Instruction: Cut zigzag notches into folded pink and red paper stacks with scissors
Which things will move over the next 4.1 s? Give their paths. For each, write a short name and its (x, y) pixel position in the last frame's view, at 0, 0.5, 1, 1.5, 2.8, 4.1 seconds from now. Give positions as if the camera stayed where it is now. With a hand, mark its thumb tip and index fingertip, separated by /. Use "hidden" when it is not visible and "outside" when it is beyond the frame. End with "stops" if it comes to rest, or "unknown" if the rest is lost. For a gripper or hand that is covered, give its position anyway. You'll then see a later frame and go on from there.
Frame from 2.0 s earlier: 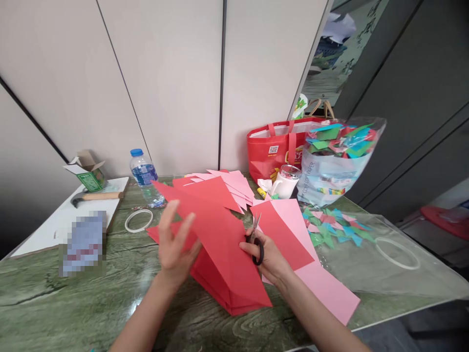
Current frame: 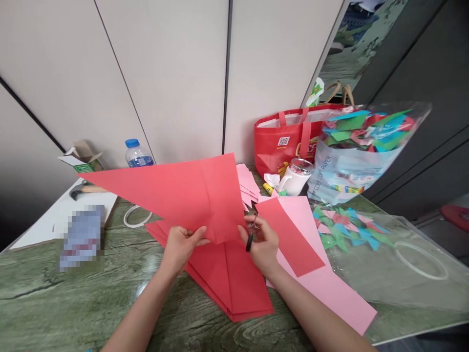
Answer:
black-handled scissors: (251, 235) (244, 245) (248, 242) (248, 240) (225, 259) (226, 260)
folded red paper sheet: (191, 196) (158, 192) (182, 208) (177, 210) (163, 187) (164, 187)
left hand: (212, 230)/(201, 245) (199, 221)/(198, 228) (220, 234)/(220, 229) (218, 234)/(217, 234) (205, 225)/(198, 225) (205, 226)/(200, 222)
right hand: (241, 228)/(245, 220) (226, 245)/(238, 234) (227, 239)/(246, 231) (232, 236)/(246, 230) (214, 270)/(211, 256) (215, 273)/(212, 258)

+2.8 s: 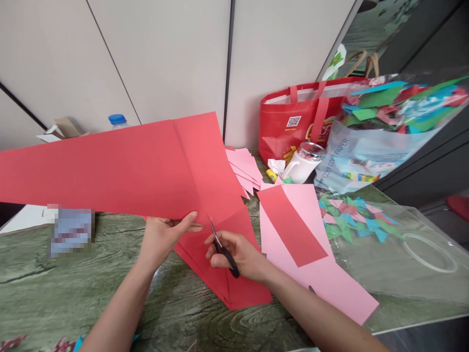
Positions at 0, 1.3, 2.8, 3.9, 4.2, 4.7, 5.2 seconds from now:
folded red paper sheet: (150, 171) (152, 172) (158, 178) (156, 177) (145, 170) (159, 174) (169, 179)
left hand: (200, 215)/(193, 214) (201, 215)/(195, 211) (206, 221)/(202, 219) (204, 218)/(199, 216) (195, 213)/(191, 212) (198, 218)/(194, 216) (205, 223)/(203, 222)
right hand: (209, 262)/(207, 246) (211, 266)/(208, 249) (207, 267)/(209, 246) (208, 262)/(217, 243) (214, 268)/(217, 252) (220, 266)/(208, 225) (214, 267)/(205, 241)

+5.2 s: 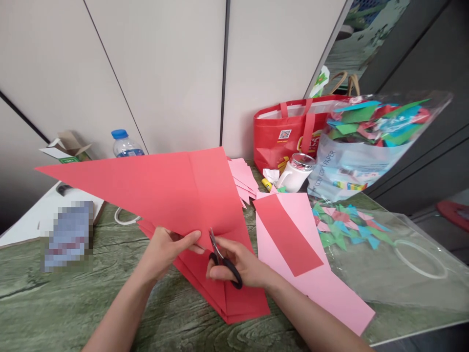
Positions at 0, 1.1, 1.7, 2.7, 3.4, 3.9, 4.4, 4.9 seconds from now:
folded red paper sheet: (169, 191) (173, 195) (176, 197) (179, 201) (178, 201) (170, 200) (176, 205) (176, 205)
left hand: (202, 233)/(201, 232) (210, 237)/(207, 238) (201, 228)/(202, 227) (204, 234)/(200, 226) (204, 234)/(201, 228) (196, 227)/(188, 214) (198, 232)/(194, 219) (200, 233)/(199, 227)
right hand: (211, 277)/(202, 252) (206, 268)/(219, 266) (206, 265)/(214, 265) (205, 269)/(205, 255) (206, 263)/(211, 260) (205, 266)/(209, 255) stops

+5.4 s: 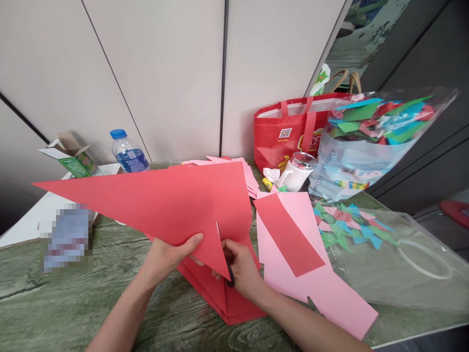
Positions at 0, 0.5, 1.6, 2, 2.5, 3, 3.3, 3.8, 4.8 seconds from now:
black-handled scissors: (228, 264) (226, 242) (228, 257) (227, 242) (229, 238) (229, 238) (229, 233) (234, 229) (237, 248)
folded red paper sheet: (176, 205) (187, 210) (188, 209) (184, 213) (186, 217) (188, 218) (188, 218) (194, 223) (197, 217)
left hand: (198, 235)/(196, 227) (205, 238)/(198, 223) (188, 221)/(185, 206) (193, 229)/(188, 211) (195, 231)/(189, 212) (197, 231)/(190, 212) (197, 232)/(192, 212) (200, 235)/(196, 219) (191, 228)/(190, 212)
right hand: (212, 266)/(211, 258) (209, 262)/(214, 249) (213, 260)/(216, 254) (209, 261)/(213, 249) (213, 257)/(216, 246) (215, 254)/(217, 248) (213, 255)/(216, 239) (222, 253)/(220, 235) (226, 252)/(224, 242)

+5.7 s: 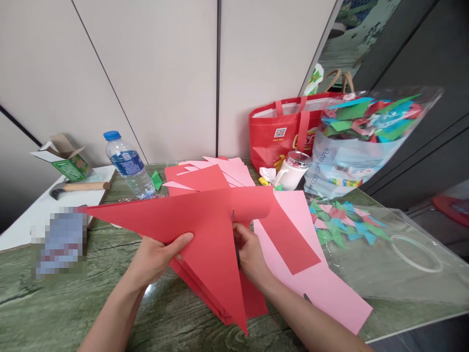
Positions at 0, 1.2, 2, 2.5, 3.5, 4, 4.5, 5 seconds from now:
black-handled scissors: (236, 241) (240, 219) (239, 226) (243, 238) (247, 222) (287, 211) (231, 228) (239, 205)
folded red paper sheet: (196, 230) (204, 237) (204, 237) (205, 239) (183, 223) (183, 221) (178, 212) (228, 182)
red paper strip: hidden hidden hidden (262, 206) (238, 219) (270, 215) (280, 228) (280, 228)
left hand: (190, 233)/(188, 222) (194, 239)/(194, 224) (194, 237)/(194, 224) (197, 242)/(196, 229) (188, 223)/(187, 216) (187, 220)/(184, 221) (187, 218)/(184, 218) (174, 218)/(175, 219)
right hand: (220, 245)/(221, 234) (225, 240)/(225, 229) (228, 239)/(227, 232) (230, 236)/(231, 230) (245, 221)/(248, 209) (286, 213)/(283, 200) (220, 227)/(222, 219) (234, 205)/(234, 196)

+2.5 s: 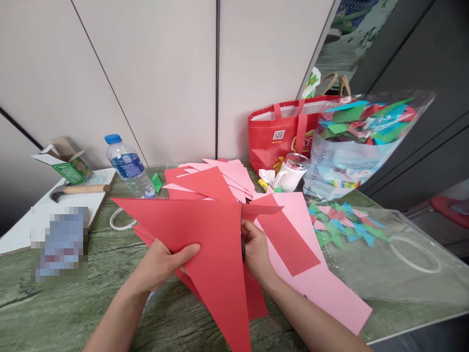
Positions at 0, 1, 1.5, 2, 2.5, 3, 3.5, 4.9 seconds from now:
black-handled scissors: (243, 240) (247, 224) (287, 212) (231, 229) (239, 207) (217, 244) (223, 240) (225, 251)
folded red paper sheet: (205, 241) (184, 225) (183, 223) (178, 214) (227, 184) stops
folded red paper sheet: (187, 276) (187, 276) (187, 276) (187, 276) (187, 276) (195, 257) (197, 242) (137, 208)
red paper strip: (262, 207) (238, 219) (268, 215) (278, 225) stops
left hand: (197, 243)/(196, 231) (189, 225)/(187, 217) (187, 222)/(184, 223) (187, 220)/(184, 220) (175, 220)/(176, 221) (164, 224)/(159, 215) (203, 236)/(203, 235) (190, 221)/(185, 232)
right hand: (229, 238)/(231, 231) (245, 222)/(248, 211) (285, 214)/(282, 201) (220, 229)/(222, 220) (234, 207)/(233, 197) (212, 248)/(209, 235) (215, 239)/(217, 226) (209, 245)/(222, 240)

